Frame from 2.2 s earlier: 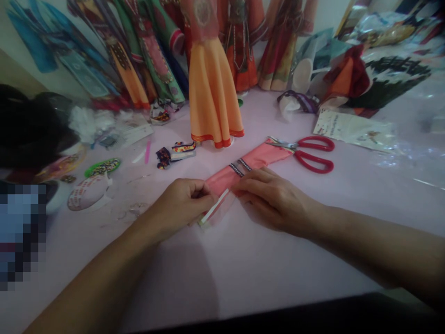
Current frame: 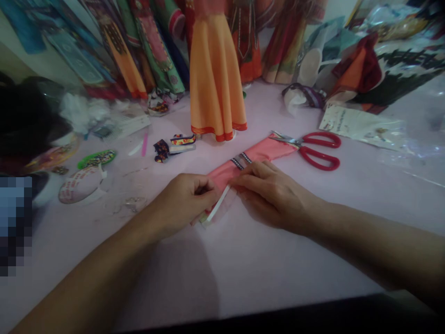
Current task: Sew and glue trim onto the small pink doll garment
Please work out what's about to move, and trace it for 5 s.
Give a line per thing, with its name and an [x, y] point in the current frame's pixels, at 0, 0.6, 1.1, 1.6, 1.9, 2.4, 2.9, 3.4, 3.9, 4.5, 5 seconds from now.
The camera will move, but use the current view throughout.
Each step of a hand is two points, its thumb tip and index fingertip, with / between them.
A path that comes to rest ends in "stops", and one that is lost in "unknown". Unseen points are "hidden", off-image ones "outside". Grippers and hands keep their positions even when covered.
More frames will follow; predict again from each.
left hand: [221, 195]/[214, 206] [222, 194]/[215, 206] [223, 193]/[215, 203] [220, 197]/[215, 205] [220, 199]/[213, 205] [220, 198]/[212, 205] [220, 202]/[216, 206] [220, 198]/[215, 205] [224, 201]/[218, 197] [219, 207]/[217, 206] [217, 207]/[215, 205]
right hand: [246, 191]/[229, 186] [245, 192]/[227, 190] [246, 192]/[229, 191] [247, 192]/[228, 191] [247, 195]/[226, 191] [244, 201]/[224, 196] [244, 199]/[223, 194] [241, 201]/[222, 196] [241, 201]/[223, 197] [242, 201]/[224, 196] [244, 207]/[219, 200]

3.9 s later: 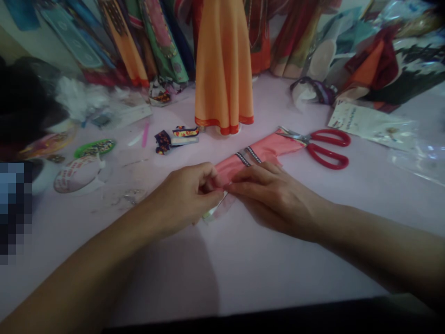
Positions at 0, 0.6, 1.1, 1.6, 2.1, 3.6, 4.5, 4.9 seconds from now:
left hand: [227, 196]/[221, 192] [222, 202]/[220, 200] [220, 202]/[218, 200] [219, 200]/[216, 197] [216, 200]/[213, 198] [210, 191]/[207, 196] [218, 206]/[210, 212] [216, 208]/[211, 205]

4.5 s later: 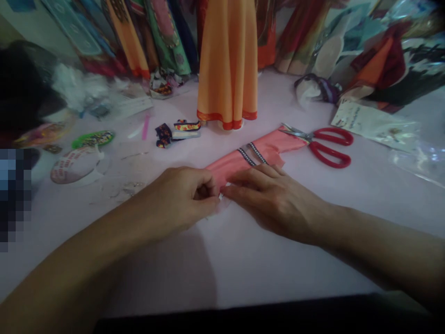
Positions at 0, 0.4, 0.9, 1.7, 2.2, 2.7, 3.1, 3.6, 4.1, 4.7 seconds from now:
left hand: [219, 201]/[211, 207] [217, 203]/[212, 199] [216, 202]/[212, 206] [215, 198]/[211, 198] [210, 199]/[209, 198] [209, 199]/[211, 199] [208, 199]/[207, 202] [207, 199]/[207, 202] [208, 198]/[208, 205] [208, 197]/[203, 211]
right hand: [246, 197]/[224, 192] [246, 199]/[224, 192] [246, 197]/[221, 191] [245, 199]/[221, 193] [242, 202]/[221, 194] stops

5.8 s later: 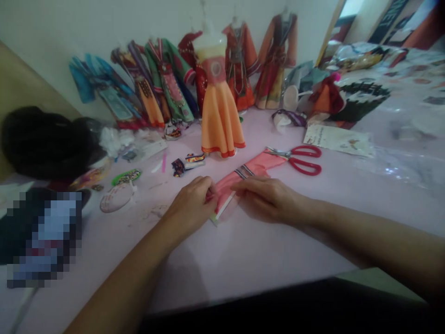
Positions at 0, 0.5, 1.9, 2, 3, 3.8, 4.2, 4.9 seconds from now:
small pink doll garment with trim: [239, 178] [241, 174] [219, 182] [219, 183] [228, 177] [236, 199] [233, 197] [233, 204]
left hand: [215, 196]/[215, 198] [230, 188]/[219, 188] [217, 176]/[207, 176] [218, 178]/[205, 178] [236, 189]/[219, 188] [236, 195]/[230, 194] [231, 191]/[222, 191] [236, 194]/[227, 196]
right hand: [249, 194]/[232, 191] [247, 192]/[238, 193] [233, 175]/[237, 178] [236, 174]/[238, 177] [234, 181]/[239, 179] [234, 209]/[235, 200] [237, 187]/[242, 185] [235, 192]/[236, 192]

